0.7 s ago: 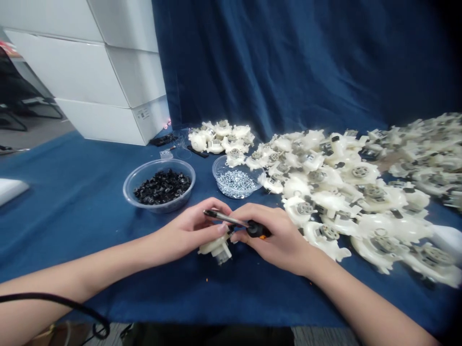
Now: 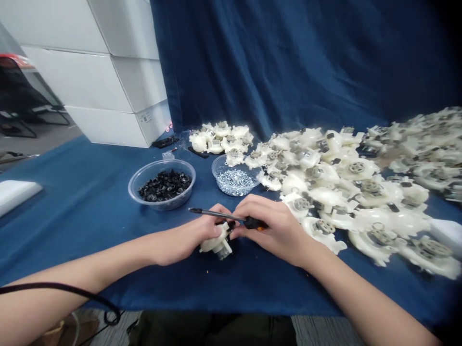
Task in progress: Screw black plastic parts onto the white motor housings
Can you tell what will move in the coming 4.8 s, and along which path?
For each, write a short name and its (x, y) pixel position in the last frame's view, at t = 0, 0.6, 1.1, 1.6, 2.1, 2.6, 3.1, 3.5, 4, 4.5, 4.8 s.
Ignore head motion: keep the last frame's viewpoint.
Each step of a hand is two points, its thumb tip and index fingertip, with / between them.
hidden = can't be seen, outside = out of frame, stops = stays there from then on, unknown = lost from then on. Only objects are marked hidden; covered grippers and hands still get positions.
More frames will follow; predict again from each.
orange and black screwdriver: (247, 222) (248, 229) (247, 234) (246, 232) (246, 230) (246, 229) (262, 219) (275, 248) (275, 256) stops
white motor housing: (217, 241) (221, 248) (222, 250) (219, 250) (219, 250) (219, 252) (212, 246) stops
small black plastic part: (230, 226) (228, 232) (228, 229) (227, 228) (223, 226) (220, 224) (217, 222) (215, 216) stops
left hand: (227, 224)/(237, 230) (236, 228)/(235, 233) (233, 228)/(230, 235) (237, 228)/(230, 231) (233, 229)/(229, 232) (235, 231)/(235, 237) (224, 223)/(230, 236) (221, 219)/(226, 230) (220, 218)/(218, 223) stops
right hand: (235, 234)/(234, 221) (239, 232)/(230, 226) (246, 228)/(231, 228) (243, 231)/(228, 227) (238, 232)/(228, 224) (236, 236)/(228, 226) (244, 236)/(238, 219) (279, 258)/(264, 238) (282, 264)/(264, 243) stops

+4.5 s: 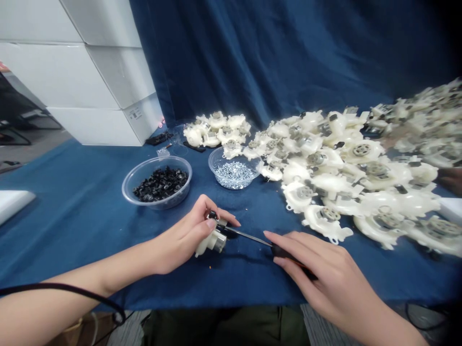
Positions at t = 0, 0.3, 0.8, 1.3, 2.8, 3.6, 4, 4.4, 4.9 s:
orange and black screwdriver: (277, 250) (279, 250) (278, 251) (282, 255) (286, 252) (284, 256) (284, 253) stops
right hand: (285, 257)/(266, 236) (286, 256)/(267, 235) (287, 262)/(269, 234) (290, 266)/(277, 246) (300, 268)/(297, 253) (300, 274)/(290, 250) (306, 270)/(297, 253) (305, 269)/(305, 255) (299, 273)/(300, 256)

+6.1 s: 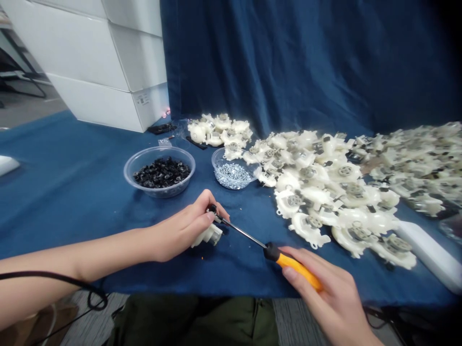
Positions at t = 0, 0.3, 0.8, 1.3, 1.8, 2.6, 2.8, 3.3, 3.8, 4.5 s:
orange and black screwdriver: (271, 253) (273, 251) (274, 249) (275, 253) (272, 254) (292, 254) (283, 207) (239, 194) stops
white motor housing: (209, 234) (209, 235) (209, 235) (209, 236) (209, 235) (209, 223) (209, 224) (195, 216) (200, 222) (195, 218)
small black plastic part: (212, 209) (213, 210) (213, 210) (213, 210) (212, 209) (215, 206) (218, 198) (217, 204) stops
left hand: (218, 209)/(218, 217) (218, 210)/(219, 218) (218, 211)/(219, 218) (218, 210)/(220, 217) (218, 210)/(220, 218) (224, 230)/(221, 214) (224, 214)/(229, 201) (209, 193)/(217, 204) (214, 193)/(209, 197) (208, 194)/(215, 204)
right hand: (287, 266)/(278, 253) (281, 268)/(282, 248) (283, 269)/(282, 249) (286, 269)/(281, 248) (277, 268)/(280, 251) (301, 266)/(292, 277) (265, 222)/(268, 219) (217, 212)/(214, 204) (217, 223)/(214, 204) (216, 218)/(215, 208)

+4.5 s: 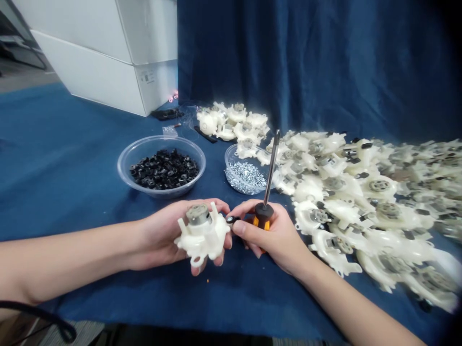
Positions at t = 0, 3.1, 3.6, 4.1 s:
orange and black screwdriver: (264, 210) outside (327, 148) (291, 186)
right hand: (231, 236)/(229, 221) outside (308, 139)/(292, 139) (280, 173)/(262, 179)

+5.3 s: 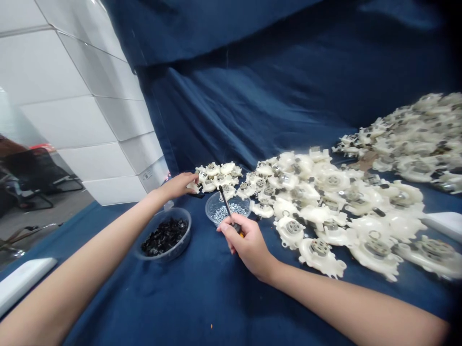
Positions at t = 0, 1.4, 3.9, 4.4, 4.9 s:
orange and black screwdriver: (234, 226) (242, 228) hidden hidden (257, 228)
white motor housing: (196, 184) (205, 292) (193, 308) stops
left hand: (196, 190)/(198, 185) (202, 311)/(207, 271) (190, 229)/(188, 234) (191, 229)/(188, 234) (173, 217)/(170, 223)

